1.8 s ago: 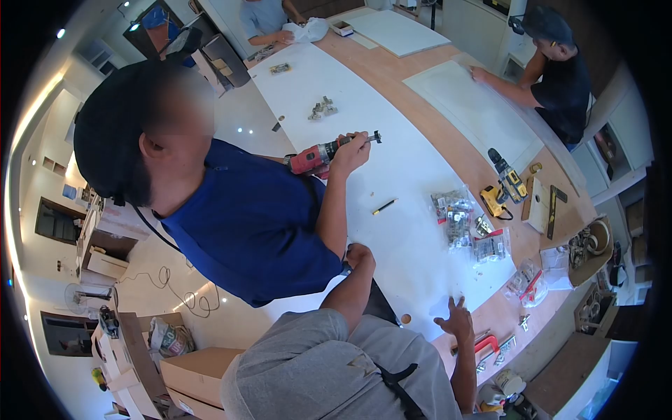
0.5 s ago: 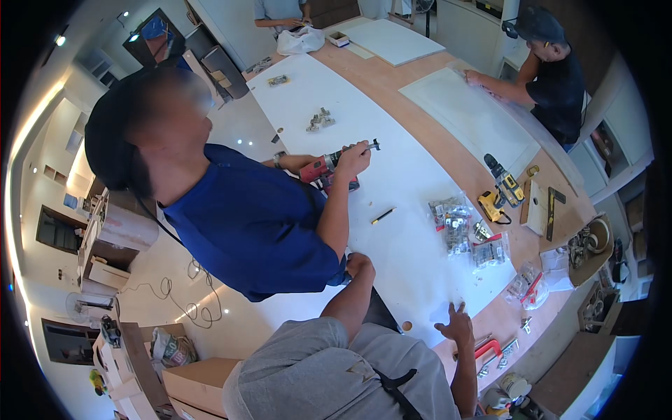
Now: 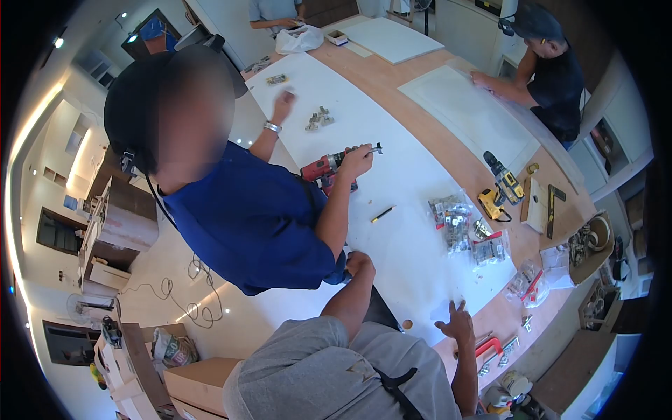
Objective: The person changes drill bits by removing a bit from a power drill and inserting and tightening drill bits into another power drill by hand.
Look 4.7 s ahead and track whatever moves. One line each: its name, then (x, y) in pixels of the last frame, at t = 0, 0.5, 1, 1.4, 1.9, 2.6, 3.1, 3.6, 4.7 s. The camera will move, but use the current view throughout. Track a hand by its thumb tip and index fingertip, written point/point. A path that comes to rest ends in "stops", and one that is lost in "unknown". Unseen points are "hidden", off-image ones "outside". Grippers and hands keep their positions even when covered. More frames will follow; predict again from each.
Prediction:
left hand: (349, 257)/(357, 261) (348, 257)/(356, 261) (349, 257)/(355, 263) (348, 258)/(355, 263) (349, 256)/(354, 261) (348, 257)/(357, 261) (348, 257)/(356, 261) (348, 255)/(354, 259) (404, 220)/(404, 218)

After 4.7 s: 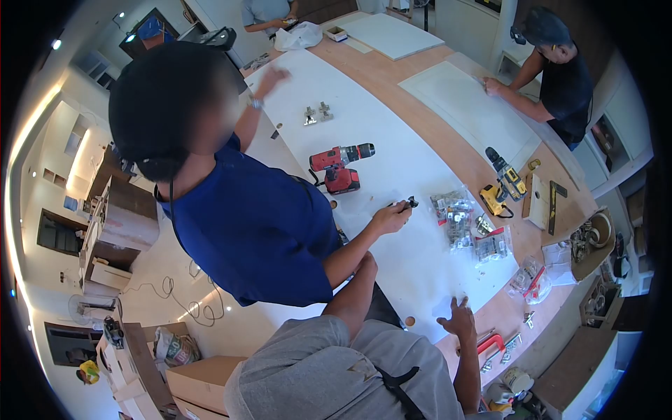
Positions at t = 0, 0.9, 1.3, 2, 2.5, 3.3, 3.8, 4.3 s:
left hand: (406, 216)/(406, 214) (418, 218)/(422, 216) (424, 236)/(427, 237) (432, 225)/(434, 227) (434, 212)/(436, 214) (422, 212)/(421, 212) (420, 214)/(423, 215) (412, 220)/(414, 220)
right hand: (439, 322)/(458, 298) (439, 321)/(457, 298) (439, 322)/(457, 298) (438, 322)/(456, 298) (430, 369)/(437, 357) (435, 398)/(435, 395) (440, 294)/(443, 277) (345, 189)/(364, 176)

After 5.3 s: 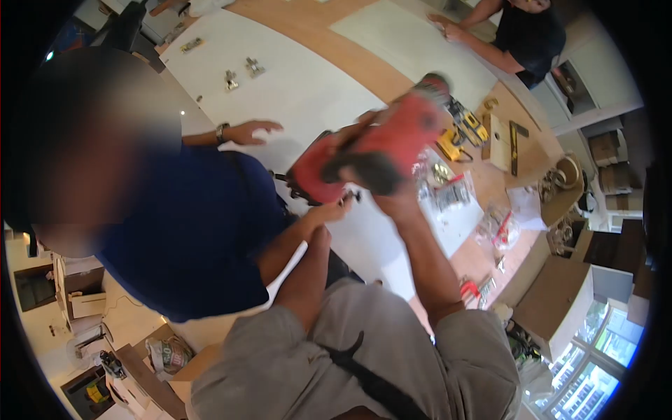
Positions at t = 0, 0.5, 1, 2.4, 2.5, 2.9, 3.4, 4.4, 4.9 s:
red cordless drill: (373, 145) (497, 314) (481, 346) (480, 361) (480, 359) (484, 356) (487, 350) (459, 352) (460, 356)
small screwdriver bit: hidden hidden (476, 329) (514, 369) (514, 366) (518, 357) (523, 345) (509, 355) (506, 368)
left hand: (344, 183)/(347, 182) (331, 220)/(333, 219) (473, 322)/(481, 305) (513, 376)/(517, 366) (513, 372)/(516, 365) (520, 363)/(518, 357) (527, 348)/(523, 345) (510, 354)/(500, 364) (506, 370)/(495, 375)
right hand: (342, 178)/(357, 122) (487, 330)/(482, 298) (462, 363)/(468, 346) (464, 379)/(468, 365) (464, 377)/(467, 362) (469, 373)/(472, 360) (470, 366)/(476, 352) (454, 324)/(455, 319) (436, 332)/(460, 327)

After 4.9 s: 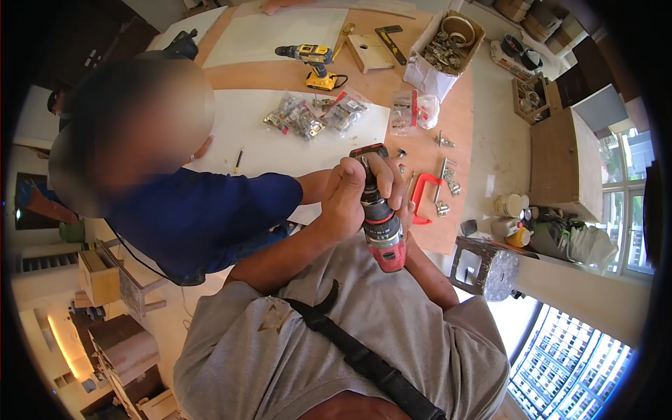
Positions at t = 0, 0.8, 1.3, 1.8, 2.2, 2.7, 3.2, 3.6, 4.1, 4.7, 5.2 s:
red cordless drill: (382, 220) (383, 224) (368, 182) (371, 214) (371, 228) (369, 224) (372, 221) (372, 221) (365, 210) (336, 194) (335, 191)
small screwdriver bit: (366, 166) (375, 185) (311, 110) (336, 151) (350, 183) (356, 197) (364, 197) (364, 199) (321, 150) (289, 153) (286, 145)
left hand: (343, 159)/(383, 193) (352, 180)/(395, 213) (293, 104)/(330, 113) (302, 139)/(357, 174) (321, 177)/(375, 213) (324, 190)/(379, 226) (332, 192)/(390, 227) (336, 192)/(387, 227) (303, 142)/(333, 160) (278, 149)/(298, 155) (274, 141)/(298, 151)
right hand: (360, 218)/(376, 197) (371, 212)/(369, 205) (344, 196)/(352, 182) (342, 235)/(348, 219) (347, 230)/(353, 217) (346, 228)/(353, 216) (350, 224)/(356, 212) (349, 222)/(355, 211) (351, 220)/(355, 209) (328, 213)/(334, 202) (328, 211)/(329, 198)

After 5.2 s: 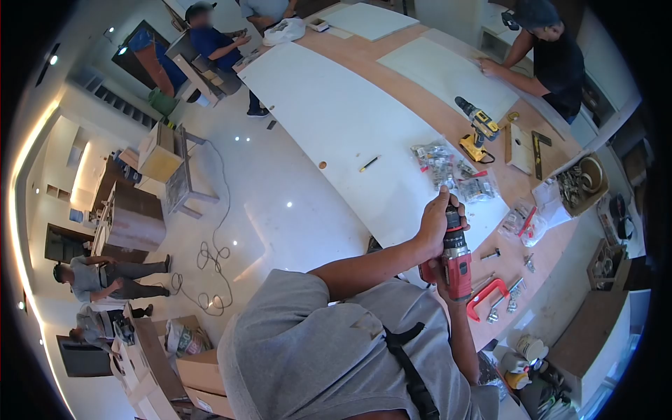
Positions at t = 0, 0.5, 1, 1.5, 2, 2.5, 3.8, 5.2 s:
red cordless drill: (454, 254) (466, 272) (471, 285) (472, 288) (472, 291) (467, 285) (458, 276) (481, 306)
small screwdriver bit: (448, 195) (474, 213) (496, 249) (484, 261) (488, 250) (479, 228) (456, 215) (465, 227)
left hand: (443, 185)/(453, 205) (468, 200)/(477, 226) (485, 253)/(499, 259) (504, 301)/(498, 283) (511, 288)/(501, 277) (504, 262)/(494, 258) (481, 236)/(470, 242) (493, 276)/(484, 260)
right hand: (432, 264)/(438, 254) (440, 272)/(445, 267) (468, 270)/(462, 261) (455, 267)/(459, 258) (453, 271)/(457, 263) (454, 276)/(458, 270) (437, 277)/(445, 271) (461, 305)/(472, 288)

